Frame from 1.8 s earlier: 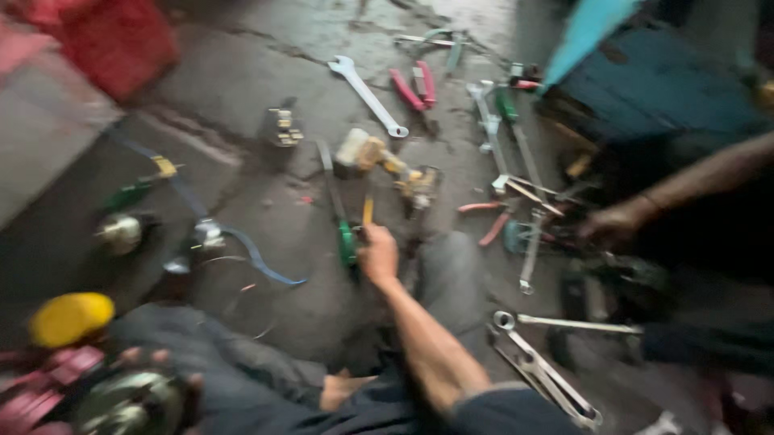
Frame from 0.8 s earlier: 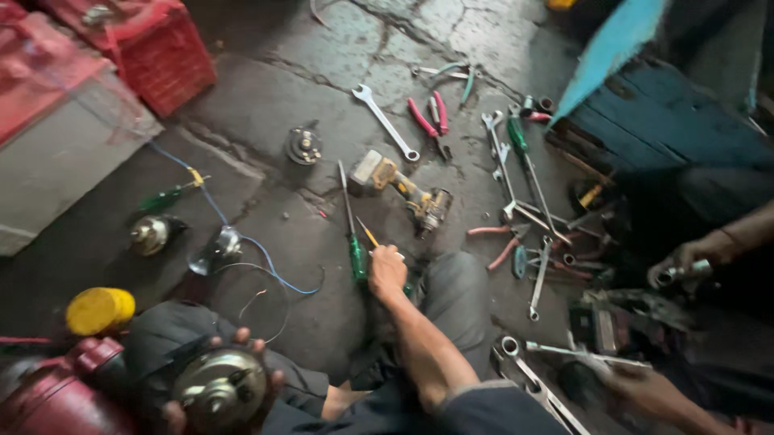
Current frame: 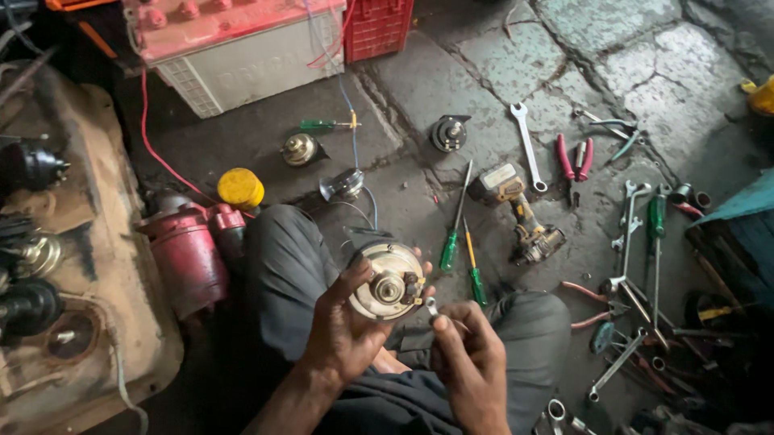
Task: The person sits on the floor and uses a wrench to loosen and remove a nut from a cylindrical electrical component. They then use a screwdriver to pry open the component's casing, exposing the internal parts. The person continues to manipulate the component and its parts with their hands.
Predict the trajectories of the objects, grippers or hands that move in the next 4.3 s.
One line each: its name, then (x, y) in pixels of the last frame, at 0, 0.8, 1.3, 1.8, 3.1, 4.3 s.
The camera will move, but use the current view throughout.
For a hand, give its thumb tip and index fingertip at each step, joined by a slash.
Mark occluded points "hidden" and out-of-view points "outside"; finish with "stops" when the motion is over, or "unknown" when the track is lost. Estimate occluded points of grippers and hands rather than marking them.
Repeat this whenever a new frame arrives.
round metal electric horn: (385, 282) (381, 324) (354, 325) (367, 316) (408, 341) (390, 352)
small combination wrench: (440, 317) (424, 347) (411, 358) (600, 379) (455, 379) (429, 377)
left hand: (363, 268)/(400, 254) (357, 315)/(394, 295) (327, 298)/(377, 295) (331, 287)/(393, 278) (387, 323)/(430, 333) (369, 339)/(405, 323)
right hand: (441, 321)/(437, 325) (427, 350)/(425, 355) (416, 363)/(408, 354) (614, 391)/(594, 389) (461, 387)/(461, 385) (435, 390)/(424, 403)

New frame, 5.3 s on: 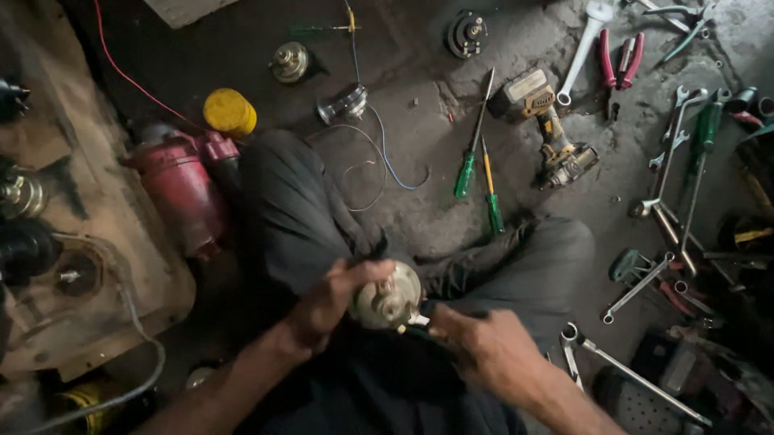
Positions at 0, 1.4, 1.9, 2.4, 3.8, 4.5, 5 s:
round metal electric horn: (386, 295) (391, 358) (396, 358) (397, 359) (384, 391) (388, 402) (397, 403)
small combination wrench: (427, 323) (446, 366) (470, 350) (441, 367) (445, 390) (447, 406) (454, 412)
left hand: (379, 271)/(404, 292) (404, 385)/(416, 324) (410, 366)/(420, 348) (404, 381)/(406, 293) (393, 387)/(416, 379) (416, 346)/(426, 392) (432, 359)/(429, 396)
right hand: (452, 349)/(437, 325) (482, 384)/(457, 373) (494, 363)/(485, 350) (449, 380)/(457, 378) (454, 399)/(461, 414) (454, 424)/(460, 425) (469, 434)/(466, 413)

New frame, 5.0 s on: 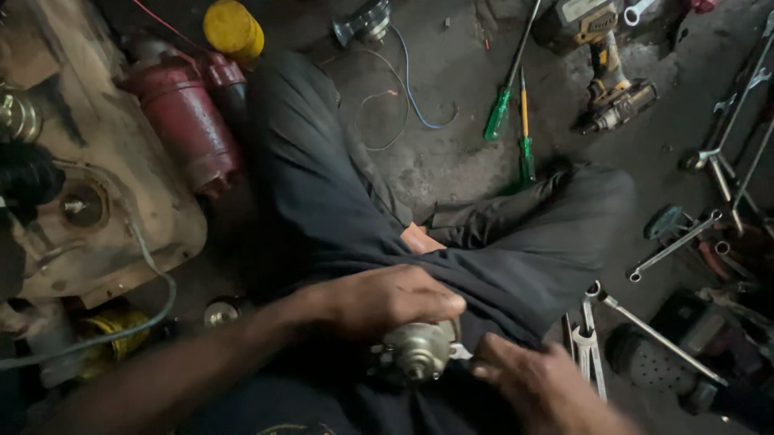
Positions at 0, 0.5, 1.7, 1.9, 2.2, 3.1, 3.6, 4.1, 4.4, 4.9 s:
round metal electric horn: (415, 346) (413, 338) (413, 322) (425, 293) (420, 303) (418, 305) (431, 310) (420, 305) (431, 296) (418, 323)
small combination wrench: (469, 356) (475, 352) (475, 336) (513, 301) (481, 286) (465, 322) (498, 331) (464, 321) (494, 318) (487, 296)
left hand: (456, 305)/(448, 340) (450, 283)/(456, 327) (381, 316)/(437, 235) (390, 263)/(442, 218) (432, 206)/(451, 259) (422, 367)/(459, 283) (428, 359)/(473, 292) (429, 363)/(463, 300) (427, 350)/(473, 283) (382, 367)/(433, 335)
right hand: (483, 378)/(482, 358) (503, 366)/(500, 338) (491, 334)/(478, 355) (525, 305)/(504, 323) (490, 293)/(471, 312) (471, 330)/(481, 343) (519, 345)/(515, 335) (473, 319)/(470, 337) (501, 333)/(508, 329) (469, 314)/(467, 307)

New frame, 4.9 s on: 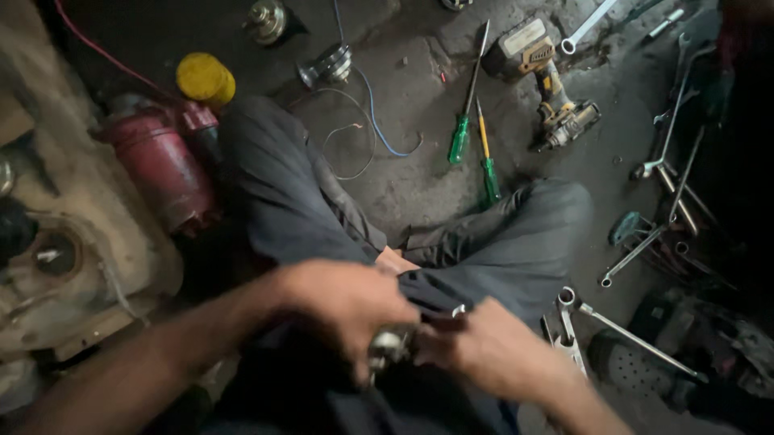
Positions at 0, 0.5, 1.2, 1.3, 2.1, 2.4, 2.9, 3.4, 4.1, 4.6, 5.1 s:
round metal electric horn: (391, 346) (400, 161) (408, 176) (407, 176) (406, 175) (408, 175) (407, 176) (408, 177) (407, 176) (401, 188) (404, 189)
small combination wrench: (458, 313) (471, 163) (437, 165) (433, 168) (437, 182) (439, 184) (437, 189) (436, 191) (439, 169) (448, 183) (434, 194)
left hand: (356, 393)/(407, 356) (422, 182)/(406, 139) (418, 193)/(408, 160) (422, 191)/(410, 157) (418, 182)/(410, 154) (423, 189)/(409, 155) (413, 184)/(408, 156) (411, 184)/(408, 159) (424, 191)/(402, 152) (410, 205)/(401, 171) (410, 203)/(402, 179)
right hand: (442, 332)/(440, 326) (471, 159)/(464, 139) (451, 153)/(440, 160) (446, 156)/(437, 160) (439, 164)/(436, 168) (436, 167)/(437, 171) (442, 183)/(439, 178) (439, 179)/(433, 177) (451, 149)/(443, 163) (461, 164)/(445, 184) (432, 177)/(426, 187)

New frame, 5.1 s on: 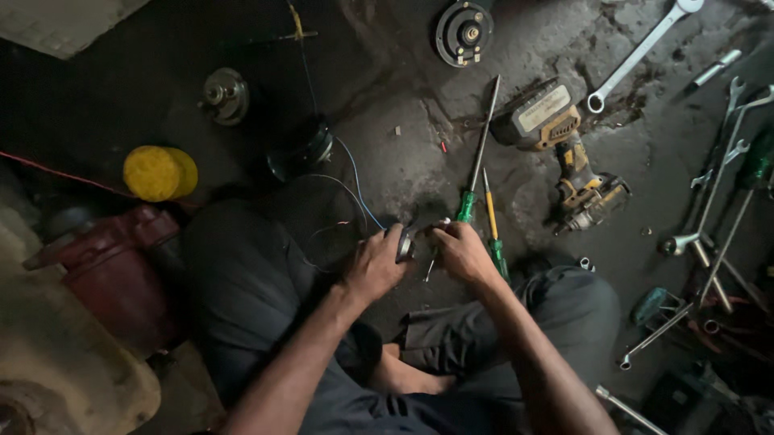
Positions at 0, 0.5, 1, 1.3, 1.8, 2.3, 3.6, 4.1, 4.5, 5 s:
small combination wrench: (435, 251) (433, 243) (423, 219) (423, 222) (400, 242) (421, 219) (424, 247) (434, 239) (433, 251) (432, 258)
left hand: (410, 262)/(400, 233) (392, 254)/(396, 230) (405, 257)/(397, 233) (403, 259)/(397, 231) (403, 259)/(395, 238) (400, 263)/(394, 234) (405, 254)/(396, 229) (400, 258)/(395, 232) (402, 275)/(396, 242) (399, 239)/(385, 228)
right hand: (433, 233)/(427, 242) (430, 223)/(437, 234) (436, 194)/(428, 217) (436, 195)/(426, 214) (403, 241)/(406, 242) (434, 198)/(425, 216) (425, 226)/(427, 244) (439, 226)/(430, 232) (424, 250)/(424, 275) (408, 274)/(407, 294)

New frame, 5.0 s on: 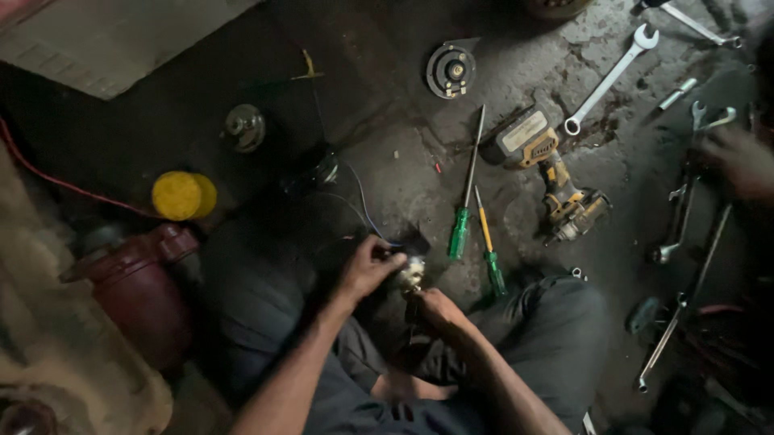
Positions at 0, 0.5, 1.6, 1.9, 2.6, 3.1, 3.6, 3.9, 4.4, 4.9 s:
small combination wrench: (432, 277) (432, 284) (440, 290) (453, 263) (447, 261) (443, 260) (437, 259) (417, 259) (442, 258) (445, 252)
left hand: (400, 260)/(387, 250) (408, 266)/(410, 254) (429, 286)/(427, 258) (420, 276)/(421, 257) (428, 279)/(423, 269) (428, 276)/(426, 256) (428, 277)/(426, 255) (429, 281)/(429, 270) (427, 270)/(425, 251) (432, 258)/(423, 243)
right hand: (410, 294)/(410, 314) (425, 286)/(418, 303) (450, 280)/(430, 264) (462, 249)/(448, 257) (454, 232)/(445, 248) (473, 230)/(459, 245) (468, 233)/(454, 246) (449, 238)/(441, 249) (443, 246)/(445, 263) (433, 248)/(437, 263)

